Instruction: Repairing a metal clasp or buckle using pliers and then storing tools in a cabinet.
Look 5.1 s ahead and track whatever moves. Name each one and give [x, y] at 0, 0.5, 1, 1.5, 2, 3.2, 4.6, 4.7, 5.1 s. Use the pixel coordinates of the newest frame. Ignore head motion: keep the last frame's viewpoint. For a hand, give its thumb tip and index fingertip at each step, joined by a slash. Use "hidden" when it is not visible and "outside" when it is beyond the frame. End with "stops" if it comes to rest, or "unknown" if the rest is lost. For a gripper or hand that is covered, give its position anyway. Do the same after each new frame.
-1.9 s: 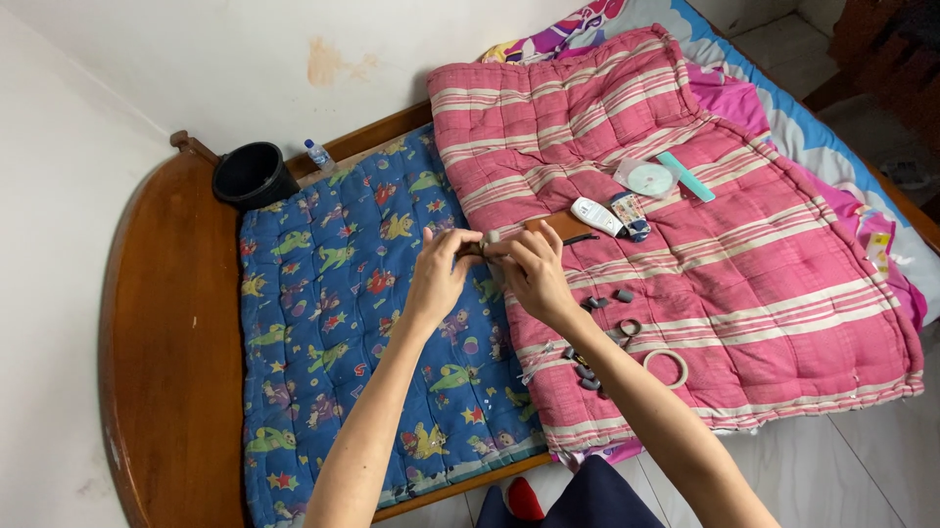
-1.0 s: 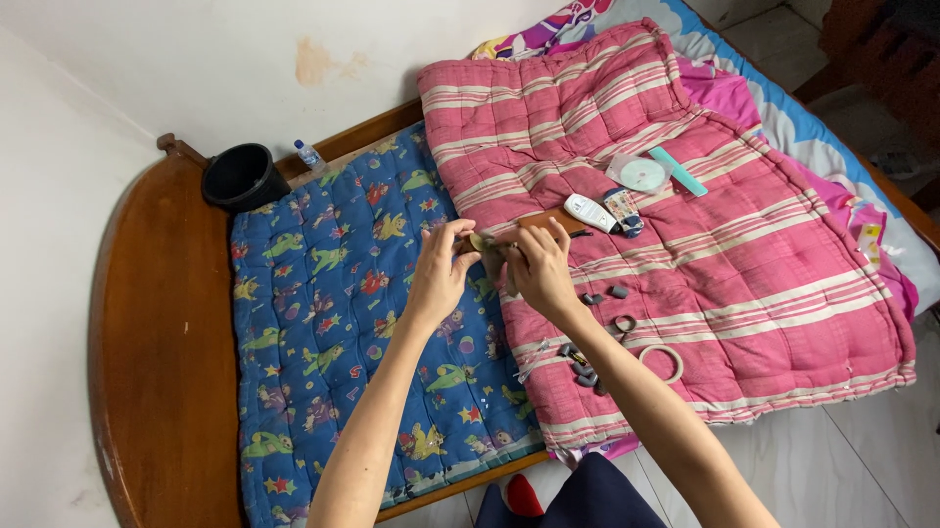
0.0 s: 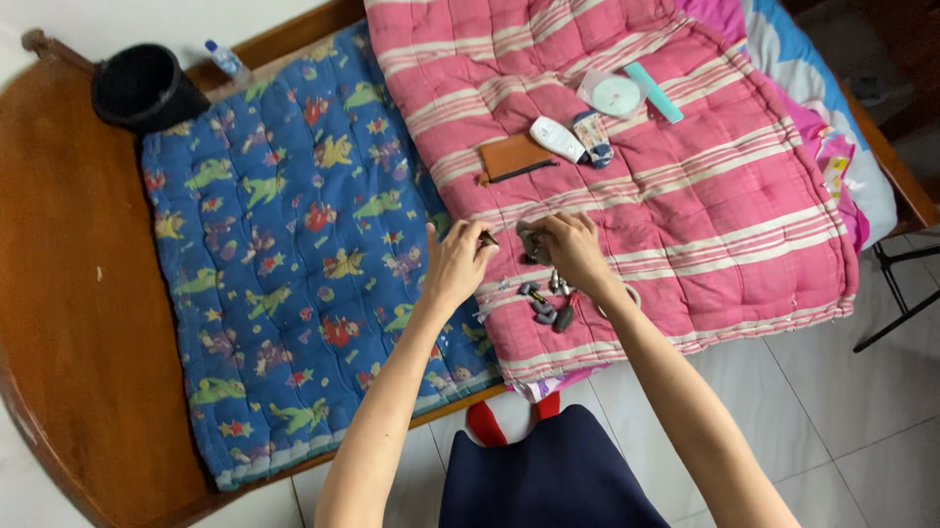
small brass metal fitting: [486, 238] [462, 261] [351, 280] [257, 319] [221, 325] [308, 279] outside outside outside
gray-green cloth rag: [533, 243] [554, 304] stops
left hand: [496, 247]/[489, 228] [472, 267]/[464, 253] [361, 288]/[352, 272] [268, 327]/[256, 312] [231, 332]/[219, 317] [315, 291]/[313, 266] outside/[604, 510] outside outside
right hand: [543, 237]/[533, 226] [517, 259]/[521, 237] [425, 268]/[427, 238] [303, 315]/[304, 271] [258, 328]/[258, 280] [350, 304]/[365, 259] outside outside outside

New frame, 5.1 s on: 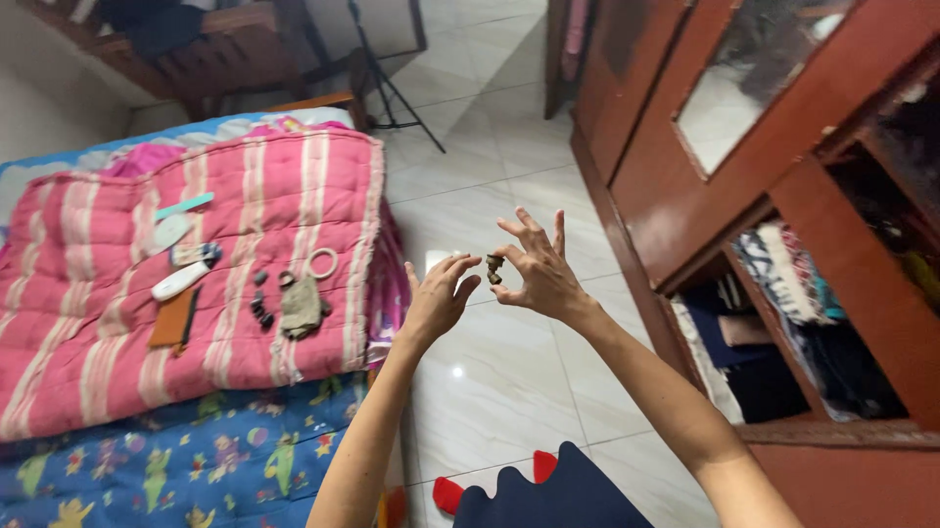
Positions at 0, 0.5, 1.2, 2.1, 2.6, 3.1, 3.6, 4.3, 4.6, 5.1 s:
small brass metal fitting: [493, 268] [582, 251] [728, 232] [885, 317] [927, 352] [939, 361] [930, 349] [856, 281] [841, 269] [859, 271]
red-brown wooden drawer: [867, 257] [867, 257] [867, 257] [867, 257] [867, 257] [881, 229] [883, 219] [882, 201] [879, 180] [872, 164]
left hand: [477, 278]/[477, 260] [552, 268]/[553, 249] [670, 241]/[688, 222] [756, 284]/[787, 264] [790, 258]/[815, 239] [804, 256]/[799, 249] [797, 256]/[792, 253] [770, 265]/[767, 263] stops
right hand: [495, 290]/[497, 260] [579, 272]/[591, 249] [705, 251]/[741, 227] [838, 328]/[899, 320] [887, 365]/[936, 357] [894, 370]/outside [886, 360]/outside [826, 286]/[880, 279] [822, 276]/[870, 263] [839, 277]/[885, 268]

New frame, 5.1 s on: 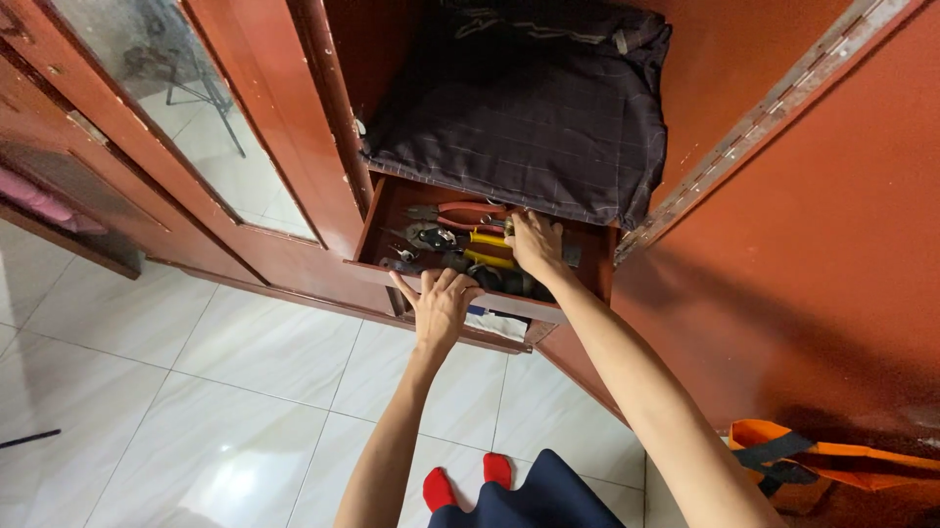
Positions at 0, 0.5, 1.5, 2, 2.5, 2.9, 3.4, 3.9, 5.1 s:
red-brown wooden drawer: [482, 252] [482, 251] [492, 258] [494, 260] [499, 263] [504, 257] [532, 288] stops
left hand: [480, 288]/[473, 288] [479, 286]/[474, 287] [492, 278]/[484, 277] [496, 274]/[487, 273] [506, 262]/[498, 262] [511, 265]/[499, 246] [491, 271]/[478, 234] [448, 293]/[423, 257] outside
right hand: [507, 238]/[516, 212] [513, 249]/[525, 214] [546, 297]/[565, 260] [550, 293]/[568, 258] [559, 278]/[579, 254] [562, 274]/[582, 253] [530, 270]/[551, 238] [478, 279]/[484, 239] outside/[277, 500]

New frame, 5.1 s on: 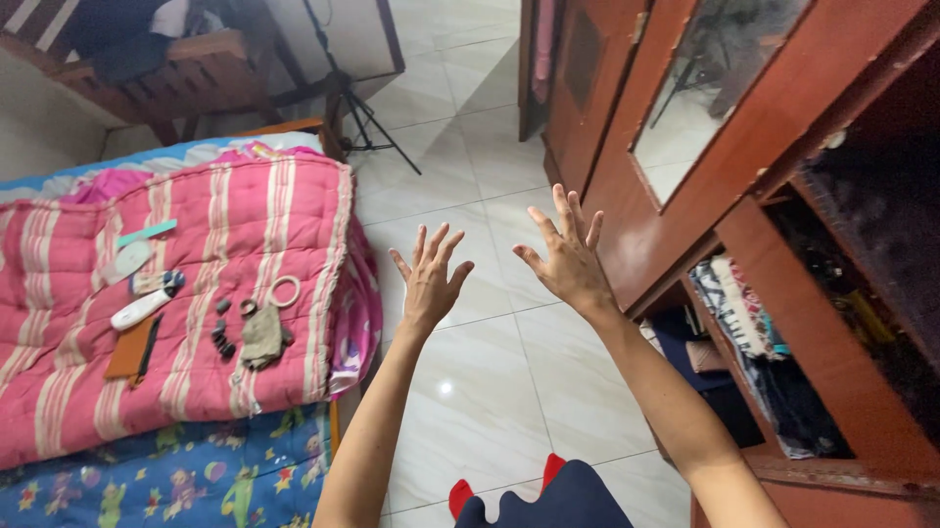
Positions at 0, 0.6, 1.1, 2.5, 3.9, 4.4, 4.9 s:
left hand: [472, 266]/[461, 234] [391, 295]/[371, 264] [353, 315]/[323, 286] [230, 418]/[203, 403] [186, 364]/[160, 363] [161, 388]/[134, 388] [164, 399]/[135, 399]
right hand: [513, 251]/[532, 211] [410, 270]/[430, 232] [353, 286]/[364, 247] [231, 389]/[235, 347] [180, 337]/[171, 310] [156, 358]/[143, 331] [152, 368]/[138, 342]

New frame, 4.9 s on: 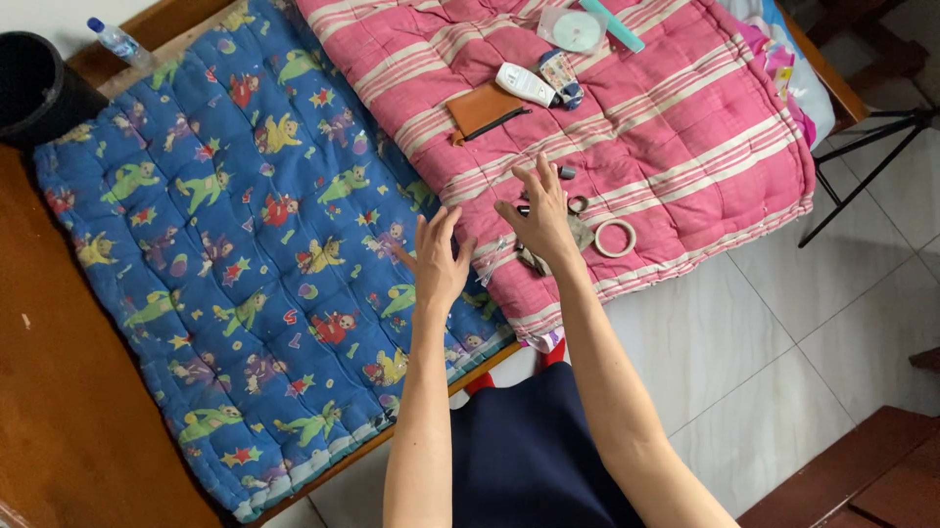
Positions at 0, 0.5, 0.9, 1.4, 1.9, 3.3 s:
gray-green cloth rag: [573, 236] [573, 236] [573, 236] [573, 236] [533, 235] [564, 197]
left hand: [473, 241]/[458, 211] [513, 220]/[496, 193] [542, 223]/[526, 204] [541, 248]/[528, 234] [535, 255]/[523, 242] [517, 139]/[495, 131]
right hand: [497, 207]/[516, 169] [532, 189]/[547, 155] [555, 204]/[564, 181] [552, 236]/[556, 229] [546, 227]/[556, 230] [535, 118]/[538, 106]

